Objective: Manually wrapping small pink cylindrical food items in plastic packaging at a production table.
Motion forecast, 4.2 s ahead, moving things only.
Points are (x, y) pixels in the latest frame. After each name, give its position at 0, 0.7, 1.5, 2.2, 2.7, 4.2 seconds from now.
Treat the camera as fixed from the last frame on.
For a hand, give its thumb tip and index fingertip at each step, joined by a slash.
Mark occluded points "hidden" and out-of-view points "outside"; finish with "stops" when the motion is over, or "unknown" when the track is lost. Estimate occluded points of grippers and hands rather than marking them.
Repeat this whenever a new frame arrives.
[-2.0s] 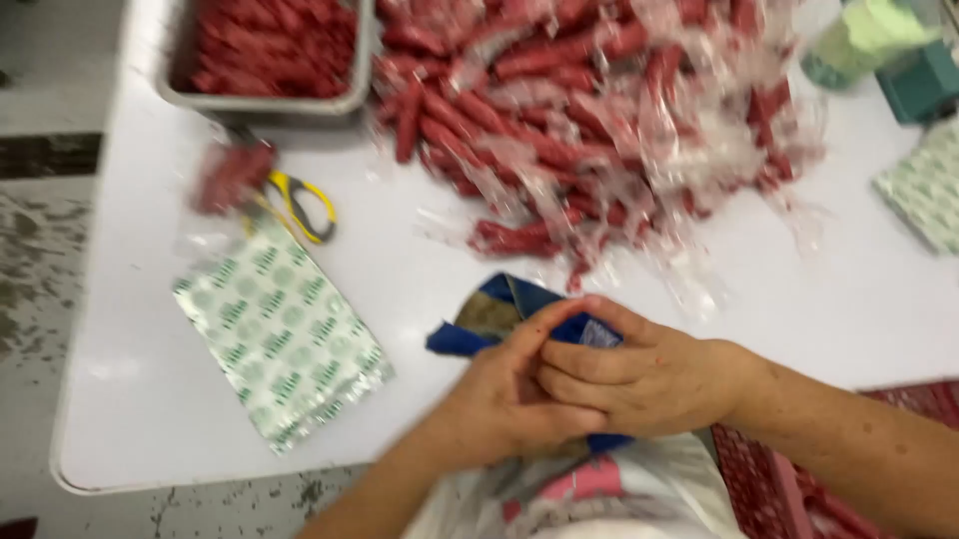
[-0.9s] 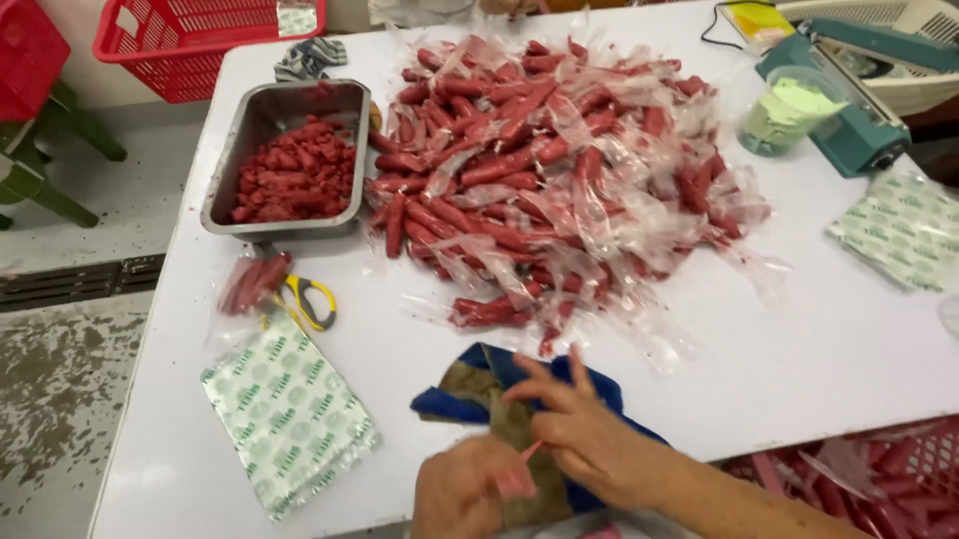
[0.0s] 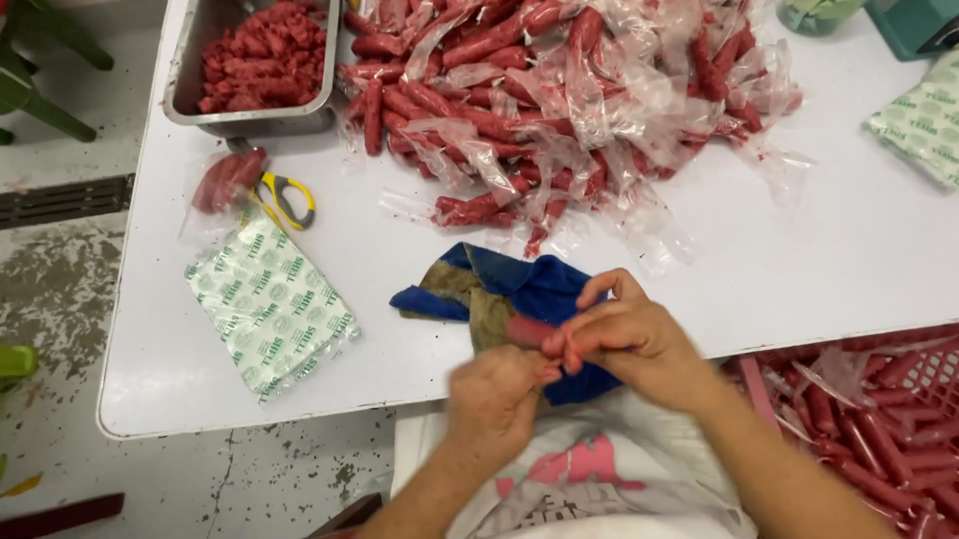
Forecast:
pink sausage in plastic wrap: (535, 334) (546, 311) (803, 365) hidden hidden hidden
pink sausage in plastic wrap: hidden hidden hidden (579, 265) (545, 313) (549, 338)
left hand: (549, 369)/(547, 381) (579, 370)/(557, 349) (535, 142)/(565, 109) (591, 198)/(609, 246) (483, 383)/(540, 414) (575, 378)/(539, 340)
right hand: (576, 352)/(565, 367) (550, 325)/(545, 315) (782, 358)/(788, 328) (580, 276)/(580, 305) (534, 376)/(538, 386) (568, 349)/(537, 352)

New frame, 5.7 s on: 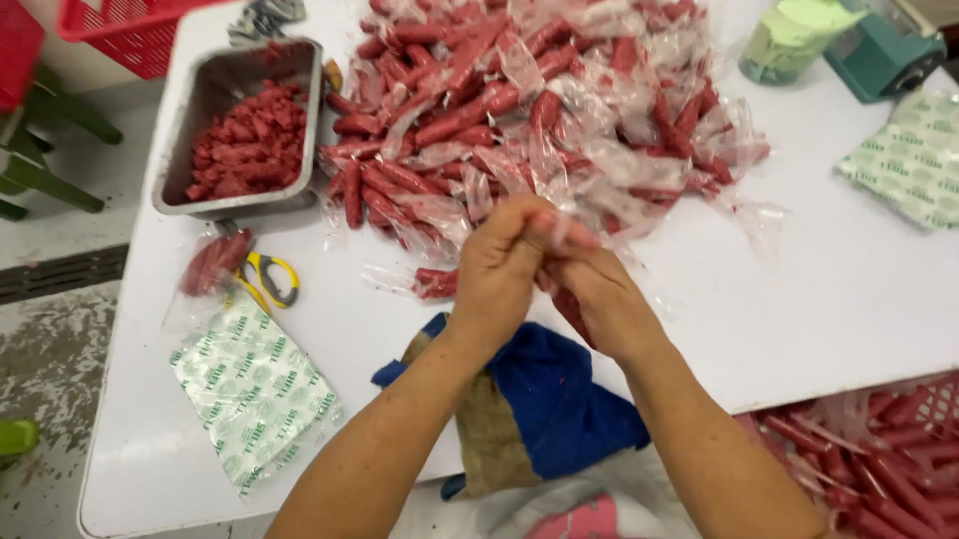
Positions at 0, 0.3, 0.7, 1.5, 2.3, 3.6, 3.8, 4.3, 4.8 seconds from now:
pink sausage in plastic wrap: (568, 305) (557, 380) outside (587, 431) (524, 395) (531, 408) hidden hidden hidden
pink sausage in plastic wrap: hidden (535, 248) (535, 248) (535, 248) (535, 248) (535, 248) (535, 248) (524, 249) (614, 389)
left hand: (546, 221)/(557, 233) (431, 449)/(470, 405) outside (488, 537)/outside (545, 430)/(547, 452) (526, 419)/(531, 411) (570, 499)/(576, 488) (607, 260)/(627, 251) (598, 406)/(608, 431)
right hand: (579, 296)/(553, 281) (559, 415)/(558, 427) outside (592, 537)/outside (543, 415)/(540, 413) (530, 420)/(536, 399) (561, 469)/(528, 427) (770, 409)/(759, 358) (621, 390)/(599, 401)

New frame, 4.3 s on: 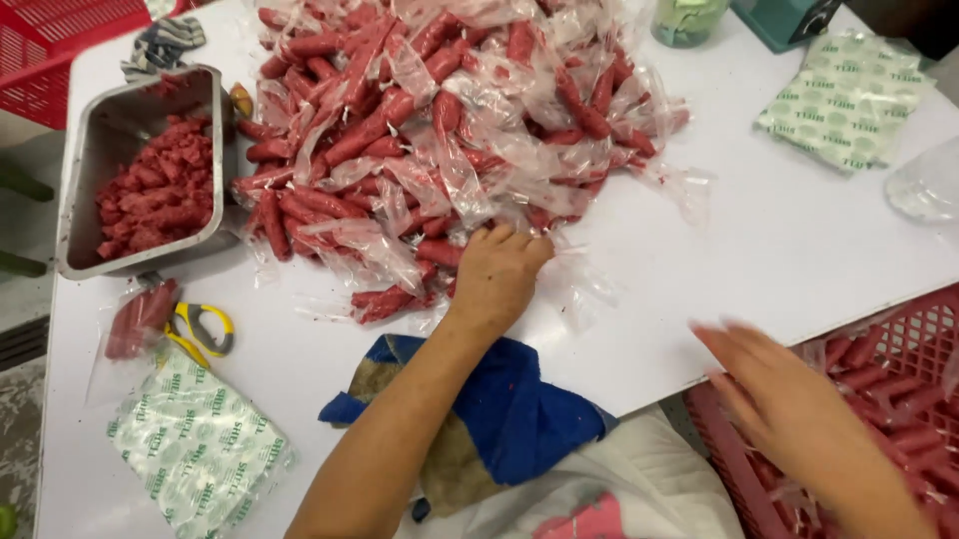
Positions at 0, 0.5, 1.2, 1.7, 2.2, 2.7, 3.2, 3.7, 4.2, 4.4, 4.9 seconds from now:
pink sausage in plastic wrap: (447, 253) (529, 391) (469, 537) (473, 447) (478, 406) hidden hidden hidden hidden hidden hidden
pink sausage in plastic wrap: hidden hidden (378, 311) (378, 311) (378, 311) (378, 311) (378, 311) (484, 387) (516, 501) outside (476, 431)
left hand: (531, 251)/(549, 239) (493, 421)/(517, 439) (499, 492)/(507, 507) (466, 444)/(454, 445) (514, 443)/(491, 422) (496, 450)/(515, 452) (335, 300)/(343, 304) (377, 396)/(376, 398) outside outside (463, 443)/(455, 446)
right hand: (706, 375)/(691, 326) (543, 388)/(530, 400) (511, 498)/(505, 495) (483, 444)/(474, 456) (505, 424)/(480, 407) (486, 435)/(469, 404) (732, 381)/(707, 342) (474, 386)/(499, 415) outside outside (467, 440)/(463, 449)

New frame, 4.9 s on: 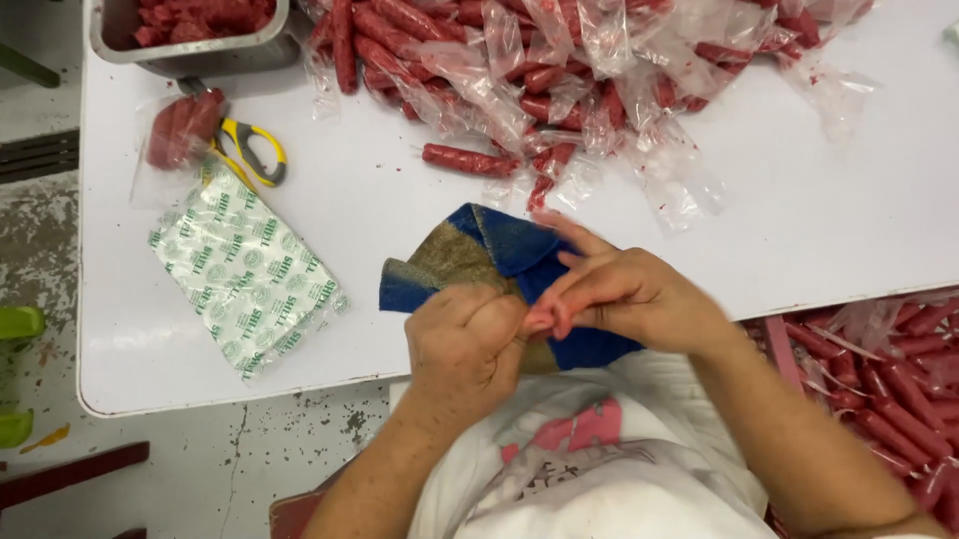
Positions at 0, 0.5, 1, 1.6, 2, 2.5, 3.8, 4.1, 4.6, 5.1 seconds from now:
pink sausage in plastic wrap: (545, 316) (541, 312) (537, 323) (589, 306) hidden hidden hidden hidden hidden hidden
pink sausage in plastic wrap: (469, 160) (469, 160) (469, 160) (488, 203) (541, 269) (582, 363) (552, 335) (543, 345) (565, 324) hidden
left hand: (551, 318)/(537, 320) (587, 359)/(550, 347) (493, 282)/(517, 303) (481, 227)/(497, 196) (568, 286)/(557, 222) (459, 429)/(521, 383) (582, 375)/(555, 312) (566, 356)/(535, 340) (568, 304)/(578, 316) (431, 38)/(440, 49)
right hand: (556, 315)/(549, 324) (553, 323)/(541, 311) (548, 335)/(533, 319) (607, 332)/(574, 286) (548, 260)/(526, 259) (588, 322)/(587, 334) (562, 330)/(548, 348) (558, 353)/(536, 343) (556, 312)/(546, 288) (843, 265)/(837, 198)

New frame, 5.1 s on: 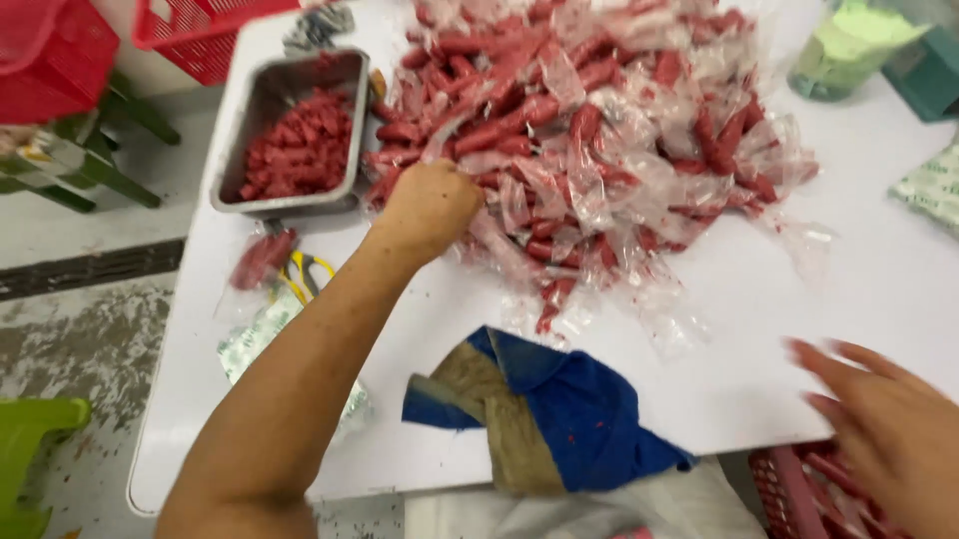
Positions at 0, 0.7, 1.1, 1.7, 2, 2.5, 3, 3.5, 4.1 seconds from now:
pink sausage in plastic wrap: hidden (579, 452) outside (572, 463) (551, 446) (548, 395) (641, 400) hidden hidden
pink sausage in plastic wrap: hidden hidden hidden hidden hidden hidden hidden (551, 324) (541, 412)
left hand: (456, 203)/(462, 210) (441, 434)/(484, 429) outside (583, 468)/(555, 453) (574, 483)/(547, 434) (564, 425)/(538, 388) (513, 275)/(511, 248) (544, 230)/(537, 208) (448, 396)/(464, 284)
right hand: (814, 391)/(796, 332) (603, 456)/(593, 461) outside (579, 472)/(574, 482) (567, 454)/(540, 459) (564, 424)/(578, 393) (646, 411)/(633, 395) (574, 246)/(551, 228) (553, 357)/(514, 338)

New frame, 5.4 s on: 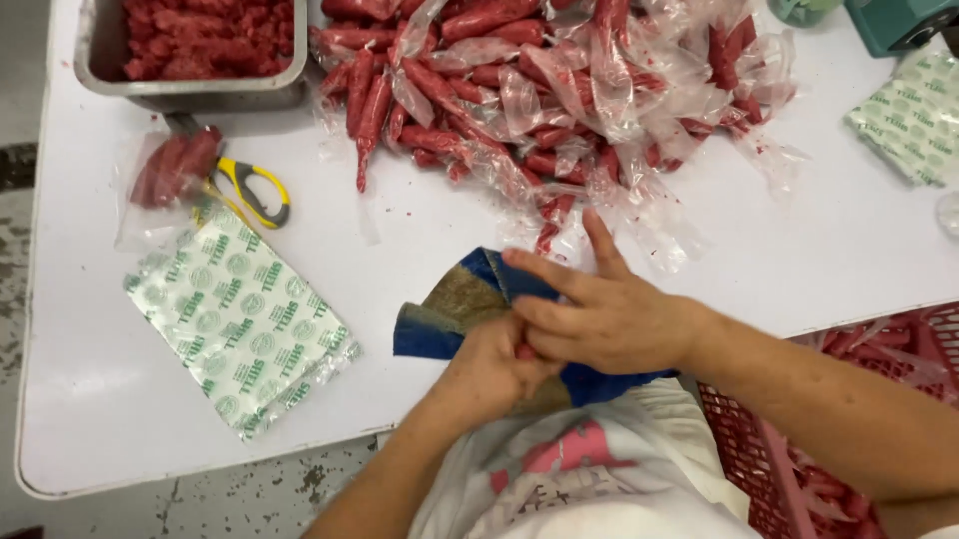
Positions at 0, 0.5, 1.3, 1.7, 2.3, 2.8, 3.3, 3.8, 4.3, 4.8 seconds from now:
pink sausage in plastic wrap: (527, 350) hidden hidden (504, 402) (532, 356) (554, 330) (566, 360) (551, 331) (832, 387) hidden
pink sausage in plastic wrap: hidden hidden (620, 267) (620, 267) (620, 267) (620, 267) (620, 267) (620, 267) (620, 267) (674, 299)
left hand: (560, 359)/(540, 362) (522, 357)/(517, 270) (380, 295)/(404, 269) (494, 441)/(533, 409) (510, 437)/(514, 449) (529, 384)/(564, 371) (592, 395)/(553, 352) (534, 335)/(526, 321) (697, 368)/(751, 284) (810, 241)/(807, 271)
right hand: (550, 324)/(543, 332) (510, 328)/(520, 315) (407, 306)/(372, 315) (496, 395)/(494, 386) (557, 402)/(542, 412) (585, 337)/(566, 344) (586, 373)/(559, 383) (548, 341)/(568, 320) (830, 399)/(804, 373) (720, 312)/(703, 328)

